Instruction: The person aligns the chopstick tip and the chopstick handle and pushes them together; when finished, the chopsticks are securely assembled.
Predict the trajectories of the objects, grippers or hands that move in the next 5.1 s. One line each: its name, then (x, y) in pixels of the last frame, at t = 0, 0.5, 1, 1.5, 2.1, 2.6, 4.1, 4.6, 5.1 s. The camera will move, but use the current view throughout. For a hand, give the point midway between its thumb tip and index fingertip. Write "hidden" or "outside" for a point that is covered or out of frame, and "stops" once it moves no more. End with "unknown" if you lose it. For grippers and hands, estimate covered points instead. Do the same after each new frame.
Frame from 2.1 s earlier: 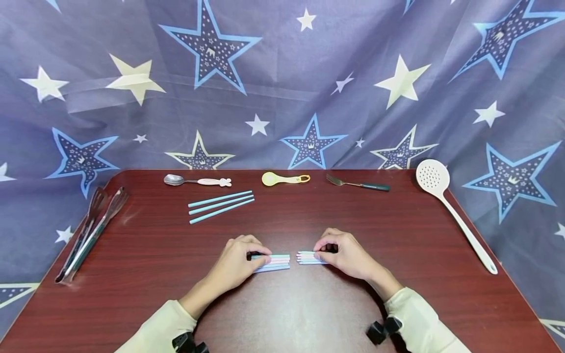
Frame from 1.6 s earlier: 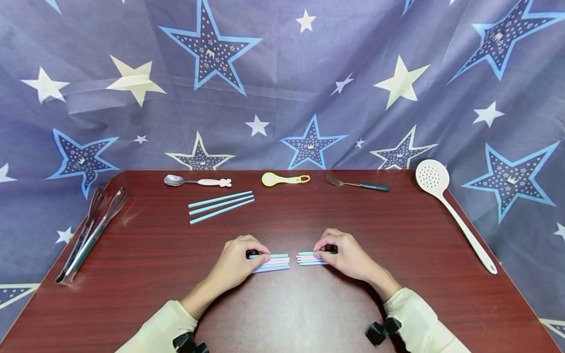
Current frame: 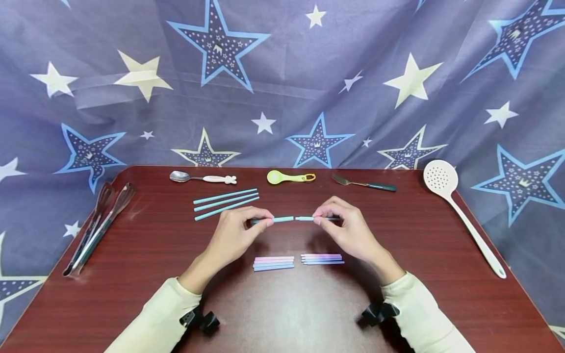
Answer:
teal chopstick handle: (273, 220) (272, 221) (273, 224) (274, 222) (274, 223) (274, 225) (218, 219) (215, 219) (213, 218)
teal chopstick tip: (317, 219) (315, 220) (313, 224) (313, 222) (313, 223) (312, 224) (251, 212) (248, 210) (246, 206)
left hand: (268, 220) (268, 221) (269, 224) (268, 223) (270, 224) (270, 227) (208, 220) (206, 221) (204, 218)
right hand: (307, 218) (306, 220) (304, 223) (304, 222) (302, 224) (301, 226) (313, 254) stops

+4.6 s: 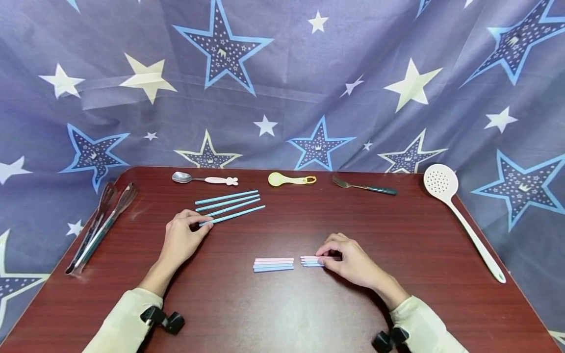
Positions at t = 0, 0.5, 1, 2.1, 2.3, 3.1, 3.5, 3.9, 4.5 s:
pink chopstick handle: (274, 260) (274, 260) (274, 260) (275, 259) (275, 259) (272, 248) (267, 232) (275, 227) (279, 228)
pink chopstick tip: (318, 257) (318, 257) (318, 257) (321, 258) (320, 257) (322, 253) (325, 235) (322, 224) (321, 227)
left hand: (207, 221) (205, 219) (205, 218) (268, 258) (268, 258) (264, 247) (260, 231) (267, 225) (271, 228)
right hand: (311, 258) (312, 258) (312, 258) (312, 258) (312, 257) (315, 253) (317, 236) (313, 225) (311, 227)

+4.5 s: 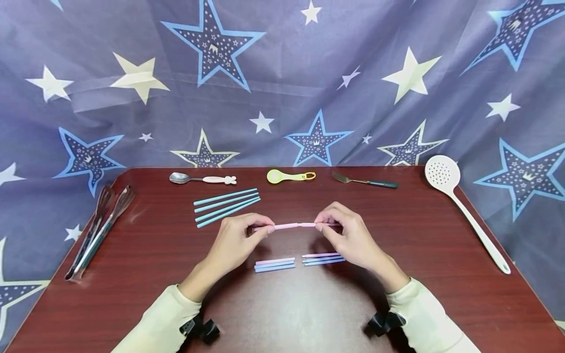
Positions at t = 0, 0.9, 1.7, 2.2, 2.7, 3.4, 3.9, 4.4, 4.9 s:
pink chopstick handle: (277, 227) (277, 231) (276, 233) (276, 234) (262, 232) (225, 229) (217, 226) stops
pink chopstick tip: (320, 225) (317, 228) (313, 230) (312, 230) (302, 229) (259, 218) (250, 213) stops
left hand: (269, 227) (271, 231) (271, 233) (273, 235) (253, 233) (221, 227) (214, 225) (215, 223) (259, 248)
right hand: (310, 225) (308, 228) (304, 231) (303, 231) (308, 229) (314, 250) (313, 255) stops

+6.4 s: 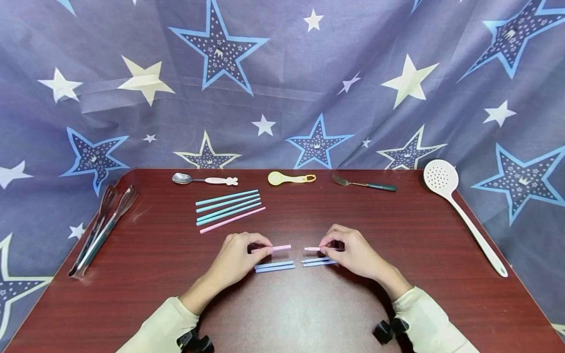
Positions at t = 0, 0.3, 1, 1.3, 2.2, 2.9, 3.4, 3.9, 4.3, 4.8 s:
pink chopstick handle: (272, 249) (270, 238) (273, 229) (273, 230) (275, 233) (274, 237) (261, 234) (228, 228) (221, 230) (219, 228)
pink chopstick tip: (323, 249) (322, 236) (315, 226) (314, 227) (312, 230) (310, 233) (299, 232) (263, 220) (254, 220) (251, 217)
left hand: (268, 249) (267, 238) (268, 229) (269, 229) (272, 234) (273, 238) (253, 235) (224, 228) (218, 229) (216, 228)
right hand: (315, 249) (314, 236) (306, 227) (305, 228) (303, 231) (300, 235) (307, 232) (316, 245) (315, 256) (314, 259)

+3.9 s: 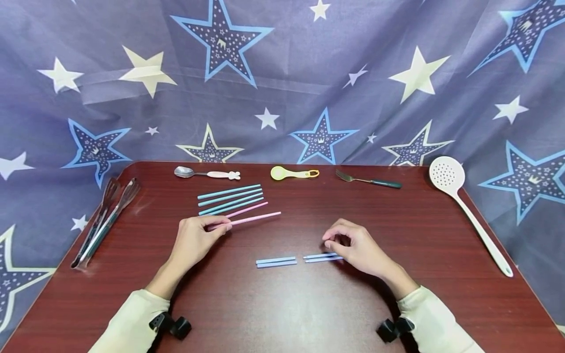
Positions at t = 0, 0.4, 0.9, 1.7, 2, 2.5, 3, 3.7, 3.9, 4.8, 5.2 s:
pink chopstick tip: (265, 216) (256, 216) stops
blue chopstick handle: (275, 260) (275, 260) (275, 260) (275, 260) (277, 262) (275, 262) (274, 258) (275, 230) (274, 230) (278, 234) (280, 236)
blue chopstick tip: (323, 255) (323, 255) (323, 255) (323, 255) (322, 258) (322, 257) (323, 256) (318, 227) (317, 229) (315, 231) (313, 233)
left hand: (226, 223) (220, 225) (218, 223) (270, 255) (278, 263) (277, 263) (275, 258) (275, 230) (275, 231) (278, 234) (279, 237)
right hand: (318, 242) (317, 253) (316, 256) (316, 256) (317, 256) (316, 257) (317, 255) (312, 229) (310, 230) (305, 232) (303, 234)

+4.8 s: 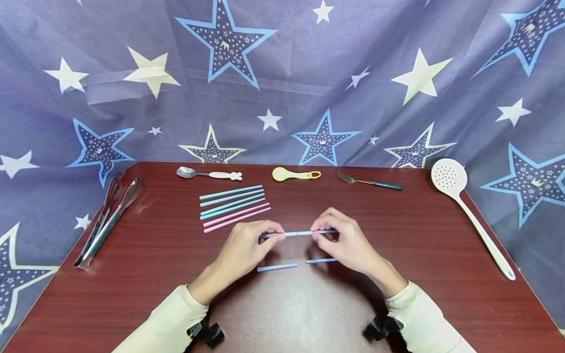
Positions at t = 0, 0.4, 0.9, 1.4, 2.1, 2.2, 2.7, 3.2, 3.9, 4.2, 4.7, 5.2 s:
blue chopstick handle: (279, 234) (281, 237) (280, 236) (273, 235) (276, 238) (276, 238) (277, 237) (270, 235) (232, 229) (225, 227) (222, 229) (222, 232)
blue chopstick tip: (316, 232) (315, 234) (314, 234) (314, 233) (313, 236) (313, 236) (314, 236) (308, 230) (267, 221) (259, 217) (255, 219) (254, 222)
left hand: (279, 235) (280, 238) (280, 237) (275, 235) (278, 237) (278, 238) (278, 238) (268, 235) (231, 228) (224, 225) (220, 227) (221, 230)
right hand: (307, 233) (305, 235) (303, 236) (303, 234) (302, 237) (302, 237) (301, 238) (314, 230) (316, 251) (317, 258) stops

